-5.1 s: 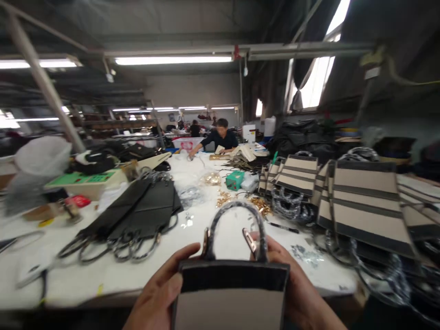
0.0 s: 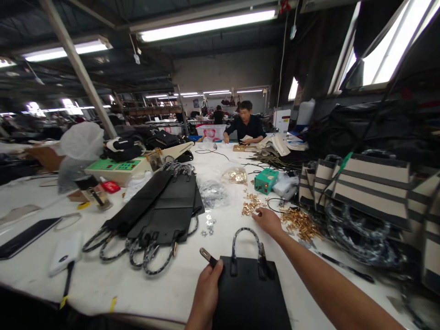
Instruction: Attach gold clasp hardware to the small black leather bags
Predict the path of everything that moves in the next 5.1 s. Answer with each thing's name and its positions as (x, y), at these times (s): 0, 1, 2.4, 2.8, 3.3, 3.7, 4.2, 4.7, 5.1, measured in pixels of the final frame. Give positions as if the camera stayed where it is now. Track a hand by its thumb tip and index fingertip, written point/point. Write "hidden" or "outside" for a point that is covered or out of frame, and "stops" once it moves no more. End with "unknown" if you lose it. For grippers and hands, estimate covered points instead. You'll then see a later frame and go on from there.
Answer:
black leather bag panel with handle: (249, 298) (247, 325) hidden hidden (245, 308) (241, 308) stops
gold clasp plate: (255, 213) (228, 267) hidden (234, 265) (228, 271) stops
right hand: (255, 216)/(256, 215) (233, 269)/(231, 271) unknown

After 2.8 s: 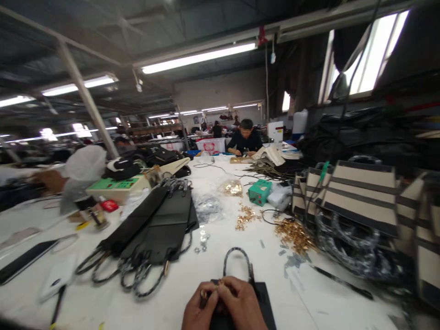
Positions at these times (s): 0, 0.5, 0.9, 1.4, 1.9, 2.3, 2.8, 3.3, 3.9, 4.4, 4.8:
gold clasp plate: (219, 283) (214, 291) (212, 291) (212, 292) (214, 291) (214, 290) (218, 285) (215, 292) stops
right hand: (216, 287)/(214, 296) (216, 291)/(213, 294) (215, 295)/(212, 292) (213, 297)/(210, 298) (216, 292)/(214, 292) (215, 294)/(213, 290) (218, 292)/(216, 284) (214, 297)/(216, 300) (212, 299)/(217, 300) (212, 298)/(216, 300) (215, 297)/(216, 295)

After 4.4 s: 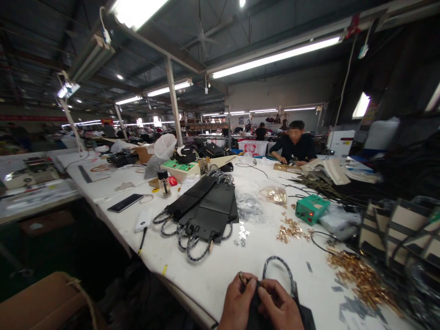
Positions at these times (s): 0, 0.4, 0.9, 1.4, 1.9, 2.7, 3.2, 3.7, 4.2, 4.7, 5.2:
black leather bag panel with handle: (265, 321) (264, 327) outside outside outside outside outside outside outside stops
gold clasp plate: (259, 283) (261, 286) (267, 279) (262, 289) (274, 294) (279, 298) (279, 294) (279, 292) (278, 294) (275, 296) (274, 296)
left hand: (254, 279)/(256, 284) (255, 283)/(253, 278) (255, 287)/(258, 292) (249, 286)/(253, 281) (256, 289)/(259, 289) (258, 294)/(263, 294) (256, 291)/(261, 293) (256, 289)/(263, 294) (257, 289)/(261, 291) stops
right hand: (259, 287)/(260, 290) (262, 287)/(260, 286) (272, 281)/(267, 273) (265, 292)/(261, 282) (276, 301)/(274, 292) (282, 304)/(278, 298) (282, 301)/(279, 299) (281, 297)/(277, 294) (281, 300)/(276, 298) (277, 303)/(272, 303) (280, 305)/(275, 306)

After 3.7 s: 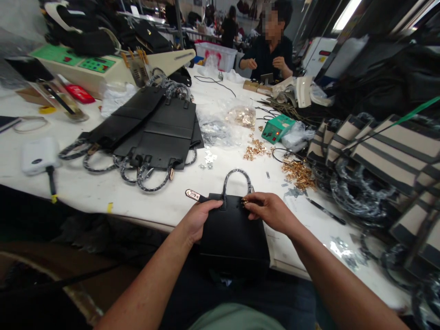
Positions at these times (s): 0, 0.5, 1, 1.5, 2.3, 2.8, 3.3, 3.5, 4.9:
black leather bag panel with handle: (234, 230) (235, 230) (233, 231) (233, 231) (233, 233) (233, 234) (233, 233) (233, 233) (221, 218)
gold clasp plate: (244, 202) (243, 203) (239, 205) (239, 205) (237, 205) (237, 205) (236, 205) (235, 205) hidden
right hand: (246, 205)/(242, 203) (245, 207)/(241, 206) (241, 209)/(236, 211) (244, 210)/(239, 212) (239, 210)/(235, 206) (238, 211)/(235, 208) (238, 210)/(236, 209) (237, 210)/(236, 209) (234, 212)/(228, 215)

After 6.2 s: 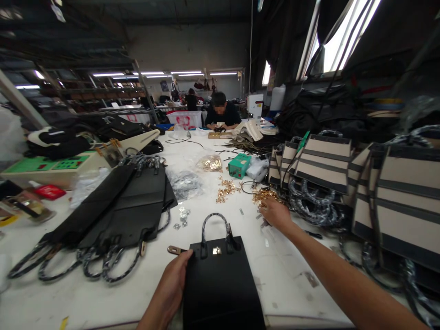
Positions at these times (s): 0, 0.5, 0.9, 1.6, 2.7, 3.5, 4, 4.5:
black leather bag panel with handle: (220, 286) (219, 284) (218, 288) (211, 306) (206, 312) (207, 311) (209, 309) (214, 300)
small gold strap loop: hidden (261, 205) (246, 213) (192, 267) (193, 260) (190, 257) (192, 256) hidden
left hand: (194, 251)/(201, 251) (191, 248)/(195, 249) (188, 250)/(194, 252) (180, 259)/(189, 260) (179, 263)/(188, 254) (181, 262)/(189, 252) (185, 263)/(191, 251) (185, 256)/(191, 246)
right hand: (262, 208)/(261, 206) (262, 207)/(262, 208) (250, 212)/(247, 209) (194, 273)/(195, 263) (193, 266)/(197, 271) (190, 264)/(191, 259) (194, 259)/(194, 257) (197, 257)/(193, 252)

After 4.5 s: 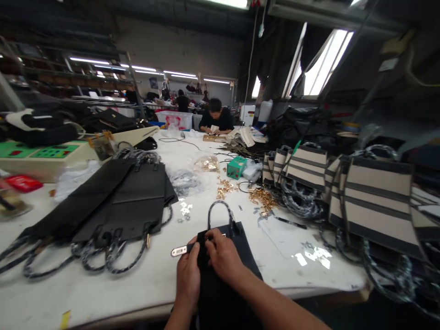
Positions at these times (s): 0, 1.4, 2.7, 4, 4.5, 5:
black leather bag panel with handle: (225, 277) (226, 256) (226, 286) (220, 258) (221, 242) (223, 259)
gold clasp plate: hidden (222, 235) (214, 253) hidden hidden hidden
small gold strap loop: hidden (206, 238) (200, 267) hidden hidden hidden
small gold strap loop: hidden (264, 209) (236, 240) (233, 246) hidden hidden
left hand: (197, 242)/(200, 234) (199, 238)/(200, 235) (188, 263)/(178, 247) (231, 246)/(237, 235) (226, 239)/(233, 230) (226, 250)/(219, 252)
right hand: (209, 242)/(204, 238) (266, 211)/(264, 213) (239, 243)/(236, 234) (237, 256)/(231, 244) unknown

